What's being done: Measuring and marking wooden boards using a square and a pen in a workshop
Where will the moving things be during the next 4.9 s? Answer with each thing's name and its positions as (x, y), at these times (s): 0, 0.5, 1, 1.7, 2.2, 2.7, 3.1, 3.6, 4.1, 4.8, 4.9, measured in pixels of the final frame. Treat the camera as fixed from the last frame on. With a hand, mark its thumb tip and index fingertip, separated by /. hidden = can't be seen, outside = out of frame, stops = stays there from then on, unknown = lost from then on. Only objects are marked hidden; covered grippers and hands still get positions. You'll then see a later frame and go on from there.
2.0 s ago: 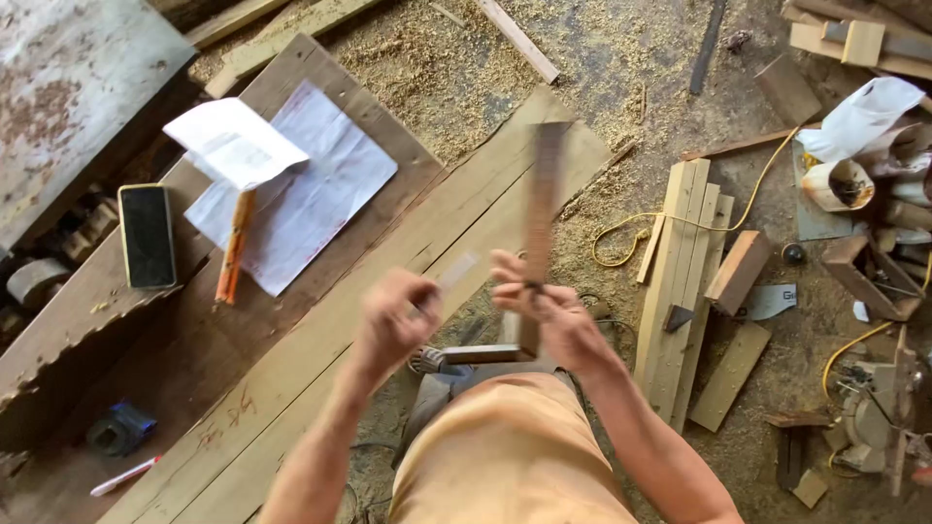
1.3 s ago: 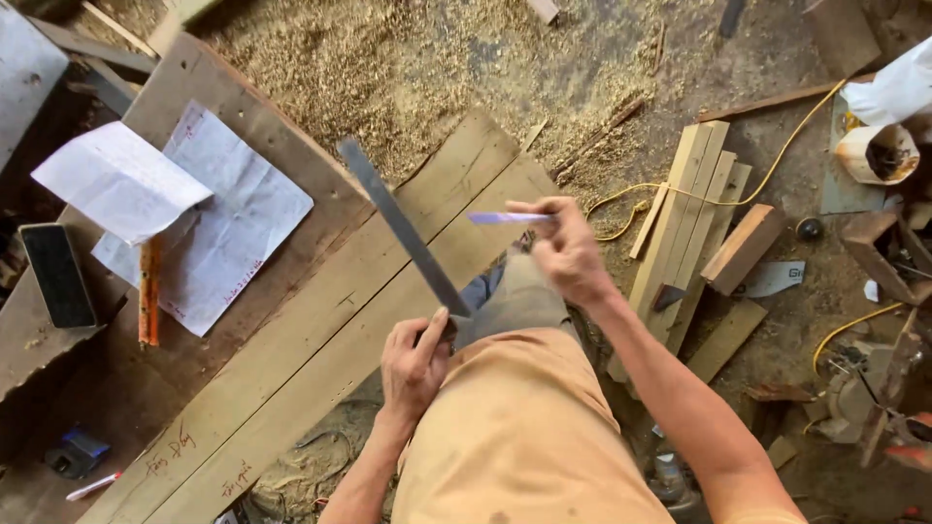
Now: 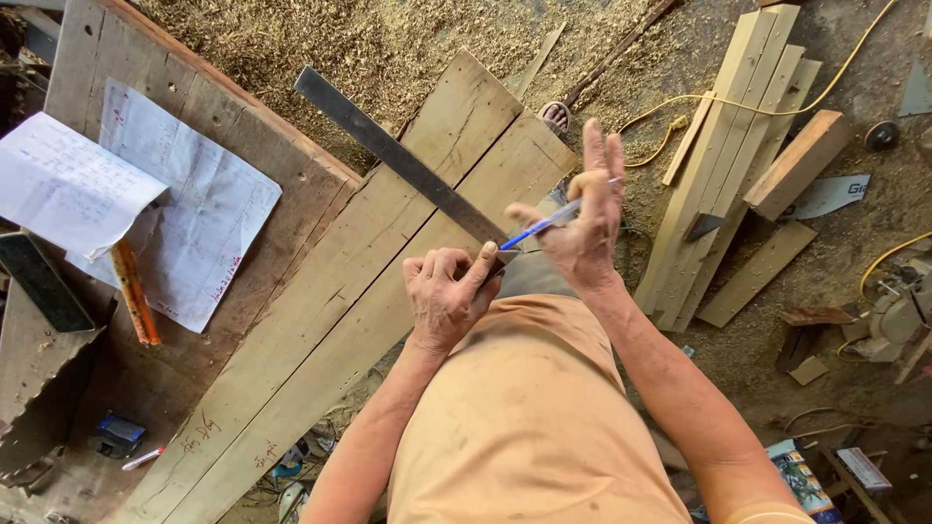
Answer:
metal try square: (411, 170) (410, 168) (408, 167) (408, 167) (408, 168) (408, 166) (401, 164) (398, 160) (398, 156) (401, 162) (403, 162)
blue and white pen: (553, 218) (603, 241) (566, 257) (566, 247) (531, 185) (529, 186) (465, 175) (453, 186) (477, 206) (485, 219) (516, 226)
left hand: (501, 274)/(497, 246) (495, 269)/(491, 243) (490, 264)/(494, 245) (495, 263)/(491, 242) (494, 263)/(490, 243) (494, 264)/(488, 239) stops
right hand: (501, 209)/(565, 194) (547, 179)/(533, 173) (503, 221)/(485, 205) (506, 201)/(486, 191) (476, 166)/(476, 166) (484, 170)/(477, 172) (436, 167)/(426, 154) (434, 177)/(414, 173) (454, 199)/(443, 197) (461, 209)/(447, 200) (487, 215)/(469, 210)

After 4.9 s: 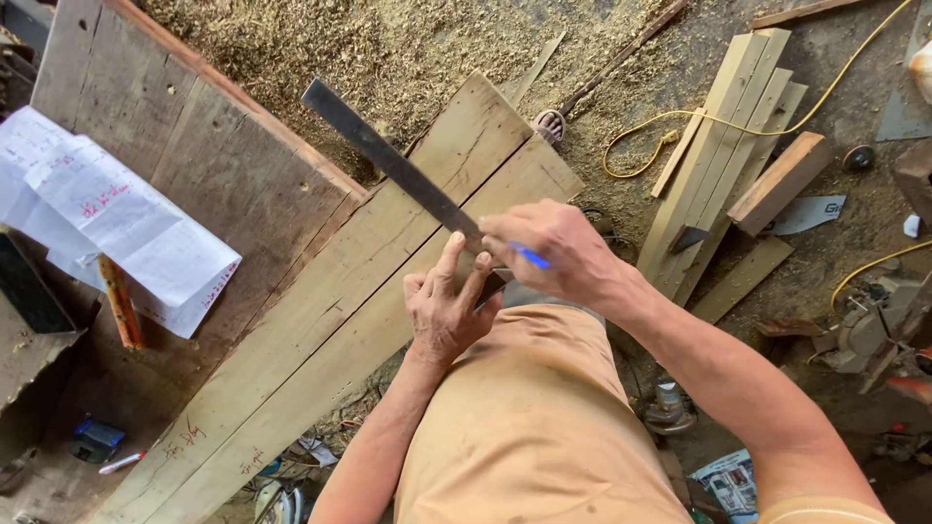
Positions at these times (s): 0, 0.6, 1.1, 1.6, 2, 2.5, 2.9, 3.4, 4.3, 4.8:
metal try square: (409, 179) (481, 122) (479, 117) (481, 120) (478, 119) (468, 110) (468, 108) (466, 107) (471, 120) outside
blue and white pen: (521, 250) (623, 180) (626, 178) (624, 178) (624, 178) (572, 151) (523, 121) (534, 135) (672, 147) (695, 368)
left hand: (493, 284)/(489, 258) (562, 229)/(553, 198) (563, 227)/(555, 195) (564, 229)/(554, 194) (565, 228)/(552, 194) (565, 230)/(549, 198) (561, 228)/(551, 197) (564, 229)/(548, 197) (550, 240)/(541, 216) outside
right hand: (492, 238)/(475, 232) (564, 183)/(580, 153) (562, 184)/(580, 150) (558, 186)/(575, 147) (558, 189)/(574, 149) (537, 136)/(522, 110) (501, 110)/(484, 100) (509, 126)/(506, 132) (611, 135)/(595, 109) (670, 336)/(661, 326)

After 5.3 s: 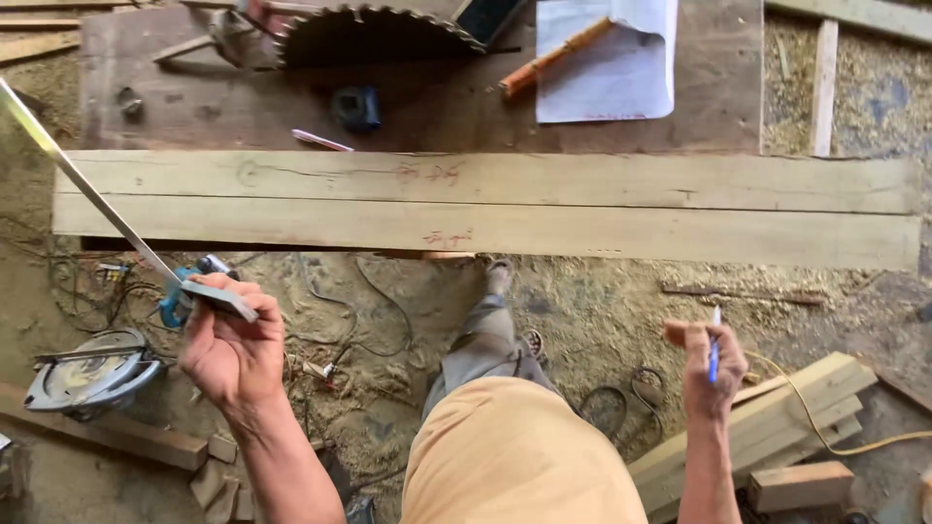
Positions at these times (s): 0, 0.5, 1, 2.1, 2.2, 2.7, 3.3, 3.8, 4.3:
metal try square: (116, 221) outside (119, 197) (128, 166) stops
blue and white pen: (715, 346) (615, 319) (363, 194) (138, 214) (75, 192) (65, 240) (29, 231) (45, 223) (55, 227)
left hand: (205, 302)/(192, 278) (29, 337)/(24, 333) (129, 257)/(128, 251) (68, 222)/(64, 224) (77, 211)/(70, 213) (56, 256)/(56, 245) (16, 250)/(22, 243) (33, 241)/(37, 233) (46, 241)/(49, 234)
right hand: (699, 321)/(688, 323) (598, 303)/(593, 296) (351, 186)/(347, 182) (153, 255)/(108, 218) (149, 255)/(110, 214) (146, 253)/(110, 223) (149, 252)/(112, 227) (125, 247)/(109, 228) (123, 246)/(114, 232)

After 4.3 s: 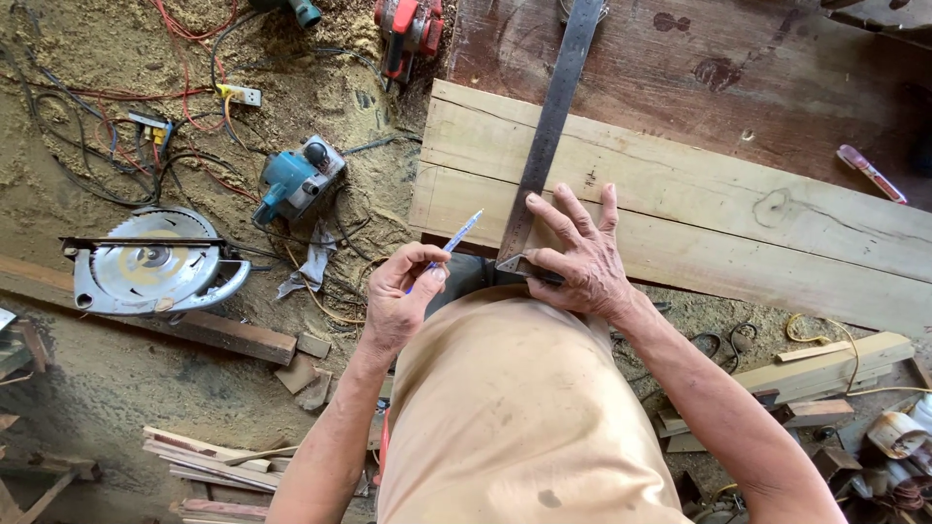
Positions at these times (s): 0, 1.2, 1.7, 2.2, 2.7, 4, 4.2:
metal try square: (545, 141) (544, 143) (547, 136) (543, 139) (544, 142) (468, 133) (468, 129)
blue and white pen: (451, 245) (468, 236) (526, 150) (512, 186) (527, 157) (407, 240) (406, 239)
left hand: (443, 270)/(447, 258) (482, 243)/(493, 225) (538, 152)/(548, 123) (532, 182)/(520, 190) (540, 159)/(540, 152) (434, 239)/(428, 240) (434, 242)/(431, 243)
right hand: (529, 275)/(527, 257) (535, 281)/(522, 226) (532, 284)/(521, 227) (531, 282)/(520, 226) (532, 284)/(520, 227) (466, 266)/(437, 226) (462, 266)/(433, 224)

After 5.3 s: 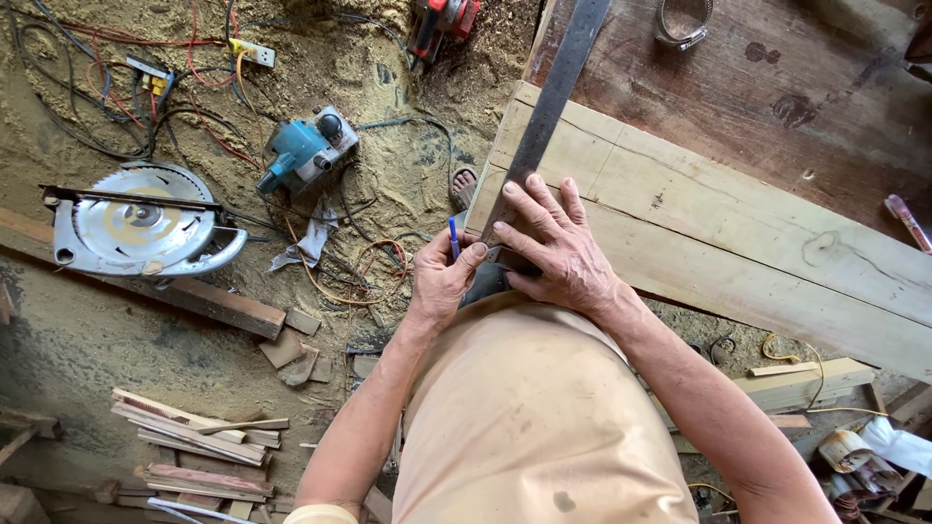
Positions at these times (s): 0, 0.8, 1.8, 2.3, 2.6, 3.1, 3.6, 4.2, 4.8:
metal try square: (536, 135) (538, 134) (541, 129) (540, 127) (546, 115) (536, 131) (537, 116) (540, 110) (446, 158)
blue and white pen: (453, 239) (454, 239) (424, 231) (494, 135) (519, 147) (566, 25) (499, 183) (494, 214) (398, 189)
left hand: (486, 244)/(482, 244) (485, 241)/(479, 241) (451, 232)/(458, 235) (513, 138)/(521, 118) (538, 159)/(547, 137) (584, 50)/(553, 65) (532, 176)/(521, 180) (526, 204)/(520, 199) (410, 222)/(436, 211)
right hand: (511, 272)/(493, 231) (510, 272)/(493, 230) (509, 271)/(496, 229) (511, 273)/(498, 229) (511, 273)/(497, 227) (513, 273)/(498, 230) (508, 273)/(497, 229) (508, 271)/(497, 229) (445, 367)/(434, 359)

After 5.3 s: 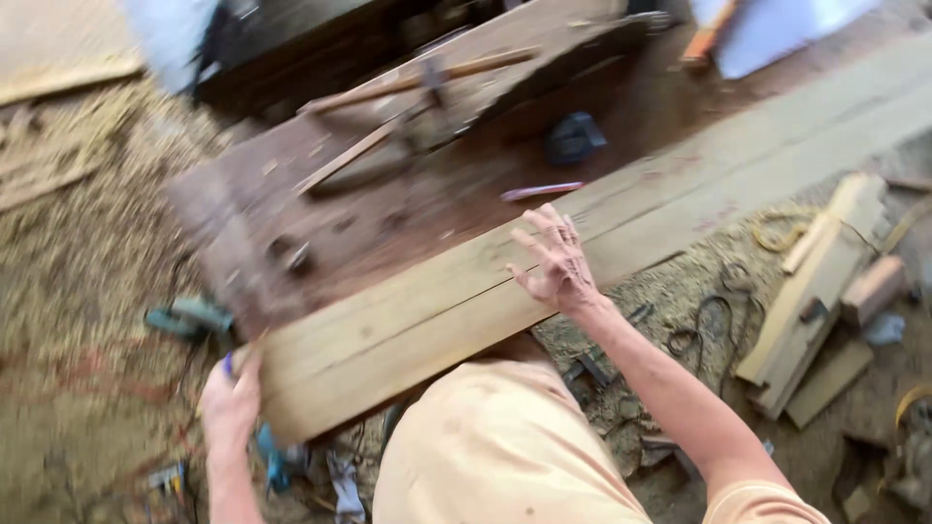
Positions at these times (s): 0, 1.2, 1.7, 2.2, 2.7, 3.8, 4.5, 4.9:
metal try square: hidden (149, 348) (146, 419) (241, 512) (324, 446) (263, 322) (273, 294) (278, 257)
blue and white pen: (229, 365) hidden (137, 450) (126, 488) hidden (270, 431) (285, 453) (132, 462)
long pale wooden board panel: (612, 233) (550, 256) (513, 262) (553, 244) (547, 276) stops
left hand: (252, 352)/(251, 360) (155, 380)/(194, 404) (150, 444)/(201, 430) (144, 476)/(169, 477) (211, 398)/(233, 391) (292, 406)/(297, 429) (288, 430)/(331, 440) (109, 468)/(180, 447)
right hand: (504, 266)/(508, 236) (543, 265)/(508, 227) (336, 373)/(325, 335) (280, 321)/(297, 320) (527, 258)/(525, 257) (293, 421)/(260, 386) (281, 384)/(261, 368) (282, 386)/(263, 351)

